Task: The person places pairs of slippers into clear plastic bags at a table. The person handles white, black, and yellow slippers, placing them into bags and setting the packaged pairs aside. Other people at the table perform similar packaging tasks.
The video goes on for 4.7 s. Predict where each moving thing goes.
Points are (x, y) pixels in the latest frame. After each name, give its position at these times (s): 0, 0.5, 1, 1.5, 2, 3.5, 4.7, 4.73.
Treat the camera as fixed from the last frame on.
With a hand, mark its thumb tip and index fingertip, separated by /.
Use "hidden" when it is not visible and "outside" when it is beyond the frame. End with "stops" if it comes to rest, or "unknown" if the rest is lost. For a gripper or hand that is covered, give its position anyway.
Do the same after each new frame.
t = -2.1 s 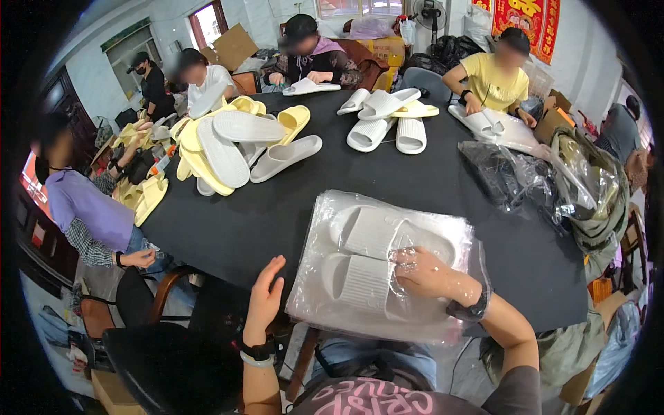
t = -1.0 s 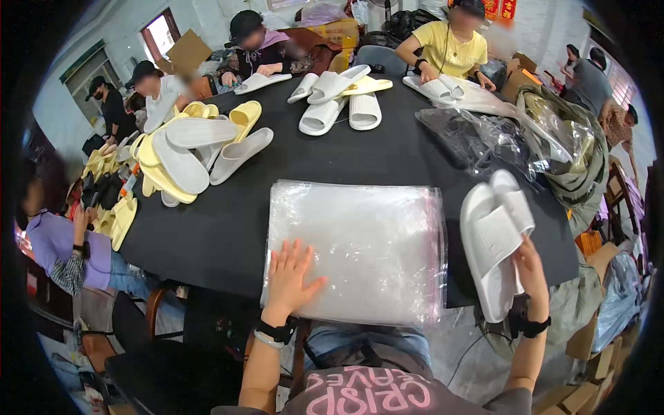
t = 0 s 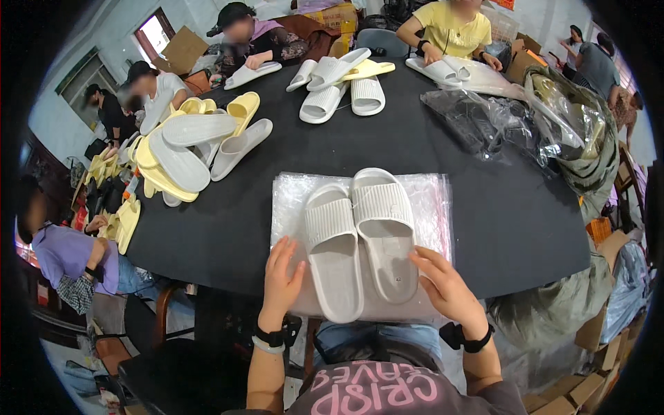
pair of white slippers: (360, 242) (364, 239) (286, 203) (241, 116) (259, 113) stops
pair of black slippers: (465, 122) (465, 122) (465, 122) (465, 122) (465, 122) (465, 122) (353, 237) (353, 237)
clear plastic bag: (467, 124) (467, 124) (467, 124) (467, 124) (467, 124) (467, 124) (372, 241) (372, 241)
left hand: (301, 265)/(293, 243) (367, 259)/(364, 229) (287, 218)/(283, 197) (232, 103)/(227, 97) (282, 189)/(281, 165) (346, 292)/(339, 260) (352, 297)/(346, 271) (351, 297)/(345, 272)
right hand: (422, 282)/(412, 253) (419, 289)/(419, 263) (416, 293)/(416, 267) (421, 294)/(419, 268) (420, 295)/(418, 271) (486, 123)/(490, 115) (487, 271)/(460, 261) (495, 273)/(469, 265)

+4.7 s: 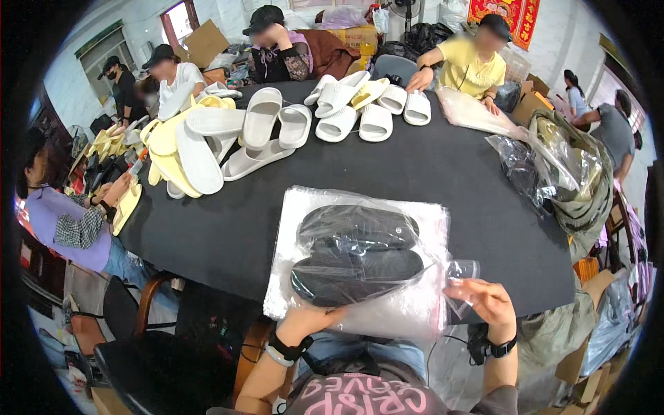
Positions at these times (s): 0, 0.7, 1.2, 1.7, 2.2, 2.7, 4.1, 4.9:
pair of black slippers: (357, 254) (349, 260) (351, 260) (351, 260) (348, 255) (404, 262) (393, 268) (360, 229)
left hand: (347, 312)/(343, 287) (301, 305)/(302, 283) (258, 294)/(258, 273) (314, 284)/(298, 258) (320, 284)/(300, 257) (325, 289)/(302, 261) (326, 299)/(302, 263) (329, 239)/(329, 223)
right hand: (488, 297)/(466, 288) (427, 311)/(421, 303) (436, 297)/(423, 284) (411, 235)/(406, 215) (354, 280)/(341, 266) (420, 284)/(409, 271) (422, 301)/(425, 285) (425, 303)/(432, 278)

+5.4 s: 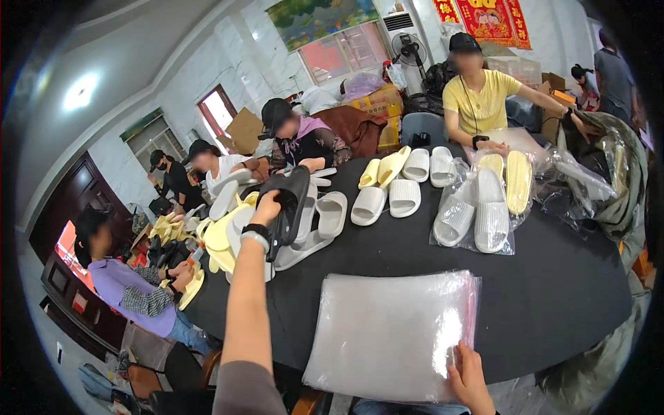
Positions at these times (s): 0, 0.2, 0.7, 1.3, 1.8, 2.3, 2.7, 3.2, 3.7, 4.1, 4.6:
pair of black slippers: (286, 210) (300, 200) (312, 201) stops
pair of white slippers with string: (474, 213) (474, 213) (474, 213) (474, 213) (474, 213) (470, 213) (482, 209) (408, 294) (351, 337) (376, 336) (387, 337)
clear plastic bag: (474, 216) (474, 216) (474, 216) (474, 216) (474, 216) (470, 216) (481, 213) (418, 289) (313, 345) (355, 346) (384, 343)
left hand: (275, 204)/(279, 190) (294, 201)/(291, 184) (328, 326)/(318, 306) (328, 338)/(313, 312) (389, 372)/(380, 345) (391, 370)/(380, 343) (395, 369)/(385, 343) (393, 370)/(384, 343) (387, 380)/(390, 359) (379, 367)/(386, 350) (347, 364)/(348, 343)
right hand: (451, 370)/(462, 344) (452, 370)/(464, 344) (456, 372)/(465, 346) (457, 354)/(476, 320) (461, 355)/(469, 325) (486, 218)/(488, 197) (496, 203)/(500, 193) (476, 258)/(477, 253) (444, 335)/(455, 304) (461, 354)/(468, 330) (466, 385)/(469, 361)

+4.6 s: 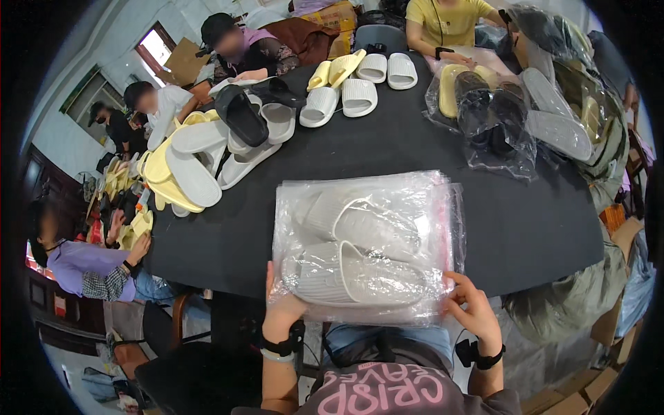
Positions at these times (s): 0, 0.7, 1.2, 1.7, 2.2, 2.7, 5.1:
pair of white slippers with string: (355, 249) (358, 249) (344, 250) (350, 251) (350, 251) (353, 246) (386, 245)
clear plastic bag: (368, 251) (362, 251) (354, 252) (361, 251) (351, 255) (358, 253) (357, 247)
left hand: (311, 287)/(308, 262) (295, 263)/(290, 247) (280, 267)/(275, 252) (303, 257)/(294, 237) (312, 260)/(298, 238) (304, 255)/(293, 236) (384, 255)/(380, 232)
right hand: (447, 303)/(447, 275) (430, 244)/(428, 215) (434, 231)/(437, 215) (421, 232)/(412, 207) (380, 271)/(371, 267) (369, 267)/(360, 257) (427, 273)/(435, 246)

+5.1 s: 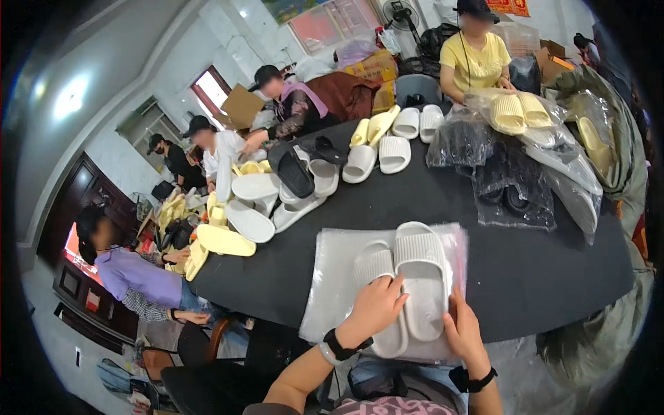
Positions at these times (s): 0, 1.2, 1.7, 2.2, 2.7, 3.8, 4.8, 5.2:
pair of white slippers with string: (405, 287) (269, 157) (269, 157) (269, 157) (269, 157) (269, 157) hidden hidden
pair of black slippers: (511, 185) (511, 185) (511, 185) (511, 185) (511, 185) (423, 240) (382, 290) (380, 290)
clear plastic bag: (514, 190) (514, 190) (514, 190) (514, 190) (514, 190) (426, 242) (391, 291) (385, 292)
left hand: (405, 297)/(403, 277) (299, 190)/(294, 174) (331, 294)/(320, 276) (360, 316)/(352, 289) (393, 323)/(390, 297) (394, 321)/(391, 295) (315, 309)/(305, 291) (317, 323)/(313, 324)
right hand: (445, 315)/(456, 291) (447, 327)/(452, 308) (461, 314)/(475, 283) (445, 314)/(461, 285) (492, 235)/(495, 214) (566, 173)/(510, 178) (449, 321)/(443, 320) (449, 326)/(445, 329)

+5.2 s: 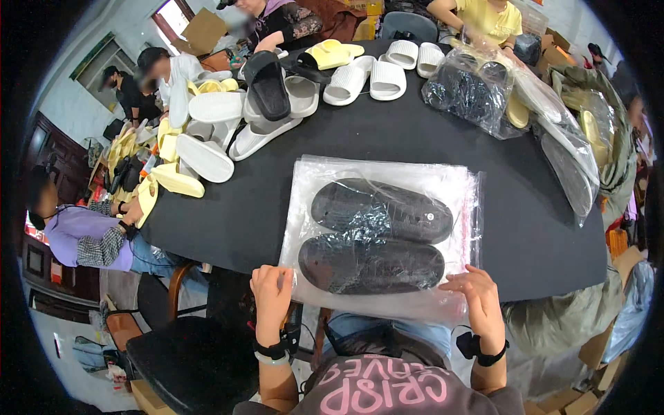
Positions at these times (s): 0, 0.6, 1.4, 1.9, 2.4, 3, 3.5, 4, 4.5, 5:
pair of black slippers: (376, 237) (378, 236) (377, 232) (455, 243) (469, 259) (415, 253) (416, 251) (414, 254) (397, 235) (398, 236)
clear plastic bag: (386, 241) (387, 238) (374, 237) (377, 247) (372, 240) stops
left hand: (291, 274)/(286, 275) (290, 273)/(285, 275) (330, 241)/(325, 219) (332, 245)/(322, 219) (338, 256)/(327, 227) (314, 253)/(299, 213) (303, 162)/(301, 164) (331, 242)/(330, 216) (332, 251)/(329, 224) (410, 258)/(405, 228)
right hand: (461, 286)/(450, 287) (479, 266)/(458, 278) (378, 257)/(368, 244) (470, 264)/(464, 253) (479, 302)/(486, 288) (408, 269)/(406, 247) (407, 266)/(405, 244) (406, 267)/(405, 245) (390, 253)/(391, 224) (448, 259)/(459, 232)

